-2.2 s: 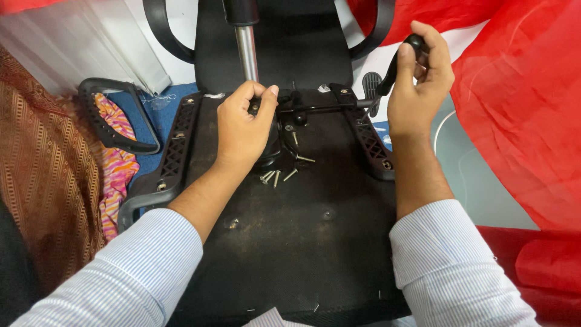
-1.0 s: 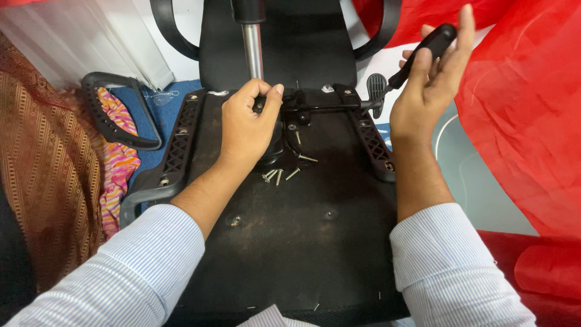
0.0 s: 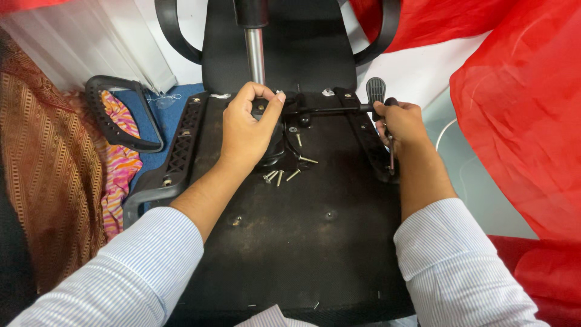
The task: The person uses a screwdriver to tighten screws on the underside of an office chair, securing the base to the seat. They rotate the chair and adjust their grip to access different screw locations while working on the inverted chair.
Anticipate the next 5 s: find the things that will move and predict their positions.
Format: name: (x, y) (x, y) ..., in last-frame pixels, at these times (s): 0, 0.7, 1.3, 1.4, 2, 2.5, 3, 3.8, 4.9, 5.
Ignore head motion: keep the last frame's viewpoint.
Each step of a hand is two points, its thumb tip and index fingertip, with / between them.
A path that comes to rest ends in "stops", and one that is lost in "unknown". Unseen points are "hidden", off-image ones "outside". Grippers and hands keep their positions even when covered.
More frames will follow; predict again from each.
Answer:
black-handled screwdriver: (391, 133) (388, 133) (385, 130) (384, 124) (323, 144) (321, 152) (327, 147) (312, 137) (335, 141) (336, 141)
left hand: (282, 95)/(272, 102) (281, 98)/(273, 103) (277, 102)/(270, 104) (277, 102)/(271, 105) (256, 123)/(252, 104) (271, 120)/(260, 107) (272, 124)/(260, 113) (250, 117)/(259, 114) (269, 124)/(266, 107) (274, 124)/(268, 106)
right hand: (375, 103)/(378, 111) (371, 103)/(374, 110) (372, 99)/(393, 92) (373, 83)/(396, 68) (286, 131)/(287, 111) (279, 145)/(281, 125) (294, 122)/(292, 114) (295, 144)/(297, 116) (309, 152)/(302, 127) (310, 152)/(303, 127)

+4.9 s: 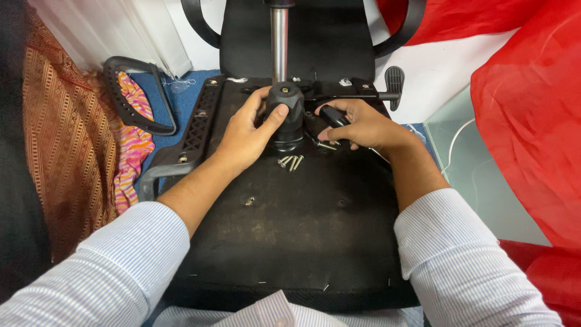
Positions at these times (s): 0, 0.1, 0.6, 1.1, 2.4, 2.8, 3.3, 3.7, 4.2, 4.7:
bunch of silver screws: (290, 163) (290, 163) (290, 163) (290, 163) (290, 163) (275, 157) (274, 156) (275, 157) stops
long silver screw: (327, 146) (327, 146) (327, 146) (327, 146) (327, 146) (327, 146) (327, 146) (326, 141) (309, 154) hidden
left hand: (286, 108)/(282, 91) (290, 109)/(284, 91) (288, 104)/(286, 89) (288, 100)/(284, 87) (297, 168)/(273, 154) (285, 164)/(275, 158) (280, 161)/(277, 152) (322, 150)/(314, 138) (299, 156)/(296, 152) (229, 119)/(231, 111)

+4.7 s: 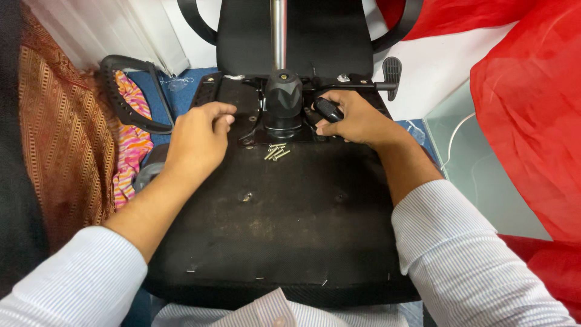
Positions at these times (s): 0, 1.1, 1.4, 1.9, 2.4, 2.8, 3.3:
chair tilt mechanism with gas cylinder: (284, 100) (288, 103) (291, 103) stops
left hand: (229, 116)/(231, 108) (256, 132)/(259, 122) (260, 130)/(260, 120) (263, 129)/(263, 117) (263, 130)/(265, 119) (242, 143)/(250, 134) (244, 146)/(246, 137)

